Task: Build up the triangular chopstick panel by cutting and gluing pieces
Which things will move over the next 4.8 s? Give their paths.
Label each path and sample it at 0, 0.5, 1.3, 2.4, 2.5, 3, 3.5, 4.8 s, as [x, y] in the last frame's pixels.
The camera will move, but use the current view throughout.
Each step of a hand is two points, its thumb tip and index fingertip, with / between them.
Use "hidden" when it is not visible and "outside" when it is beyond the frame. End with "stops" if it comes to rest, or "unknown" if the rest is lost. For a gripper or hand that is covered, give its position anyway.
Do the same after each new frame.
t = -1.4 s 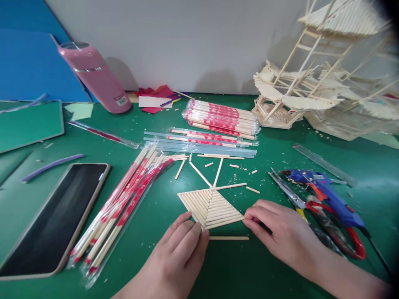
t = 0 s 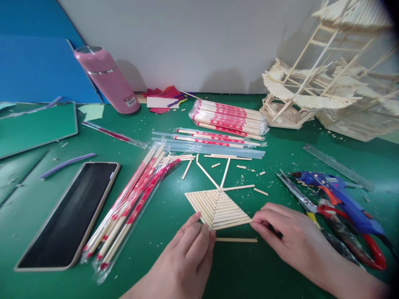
left hand: [210, 242]/[221, 233] [210, 235]/[217, 227] [209, 228]/[219, 217] stops
right hand: [257, 222]/[258, 230] [256, 223]/[256, 229] [256, 223]/[255, 230] [259, 223]/[253, 226] [259, 224]/[252, 226] [257, 227]/[251, 228] [256, 225]/[250, 228] [258, 223]/[249, 224]

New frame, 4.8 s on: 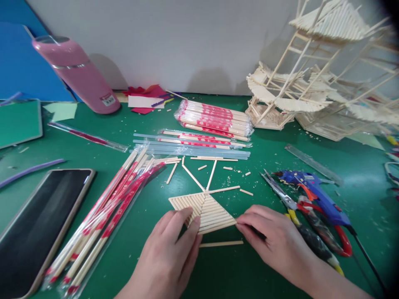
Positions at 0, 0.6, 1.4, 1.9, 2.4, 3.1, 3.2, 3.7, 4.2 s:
triangular chopstick panel on spoke frame: [204, 208] [204, 209] [204, 210] [203, 211] [203, 212] [203, 212] [203, 211] [203, 209] [205, 216]
left hand: [195, 236]/[204, 221] [194, 235]/[203, 222] [193, 237]/[205, 223] [193, 237]/[204, 223] [195, 241]/[205, 221] [198, 237]/[207, 230] [197, 237]/[206, 230] [197, 234]/[207, 225] [192, 244]/[204, 222]
right hand: [243, 225]/[235, 226] [243, 226]/[237, 228] [243, 226]/[237, 228] [243, 226]/[237, 229] [246, 230]/[238, 226] [242, 230]/[235, 223] [243, 229]/[234, 224] [240, 225]/[233, 227] [323, 204]/[330, 193]

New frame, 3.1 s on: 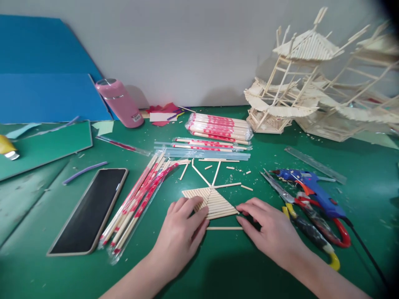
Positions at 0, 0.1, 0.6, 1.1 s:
right hand: [242, 216]/[236, 211] [242, 216]/[235, 212] [240, 213]/[235, 215] [319, 198]/[327, 188]

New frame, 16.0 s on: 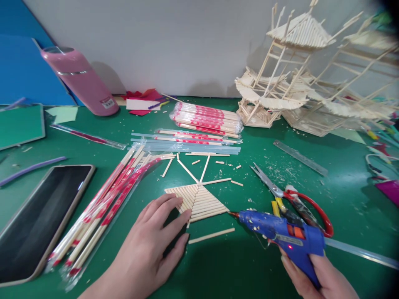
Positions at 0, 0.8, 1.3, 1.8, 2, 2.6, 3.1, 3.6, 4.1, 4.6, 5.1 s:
cut chopstick piece: [212, 236] [212, 236] [212, 236] [211, 239] [213, 240] [208, 218] [208, 219] [208, 219] [206, 218] [206, 217] [210, 216]
left hand: [183, 231]/[196, 214] [181, 230]/[197, 215] [176, 230]/[192, 216] [170, 230]/[190, 220] [171, 228]/[190, 218] [174, 224]/[191, 216] [174, 224]/[191, 215] [184, 230]/[191, 216] [188, 224]/[196, 227] [189, 221]/[196, 227] [190, 219]/[195, 225]

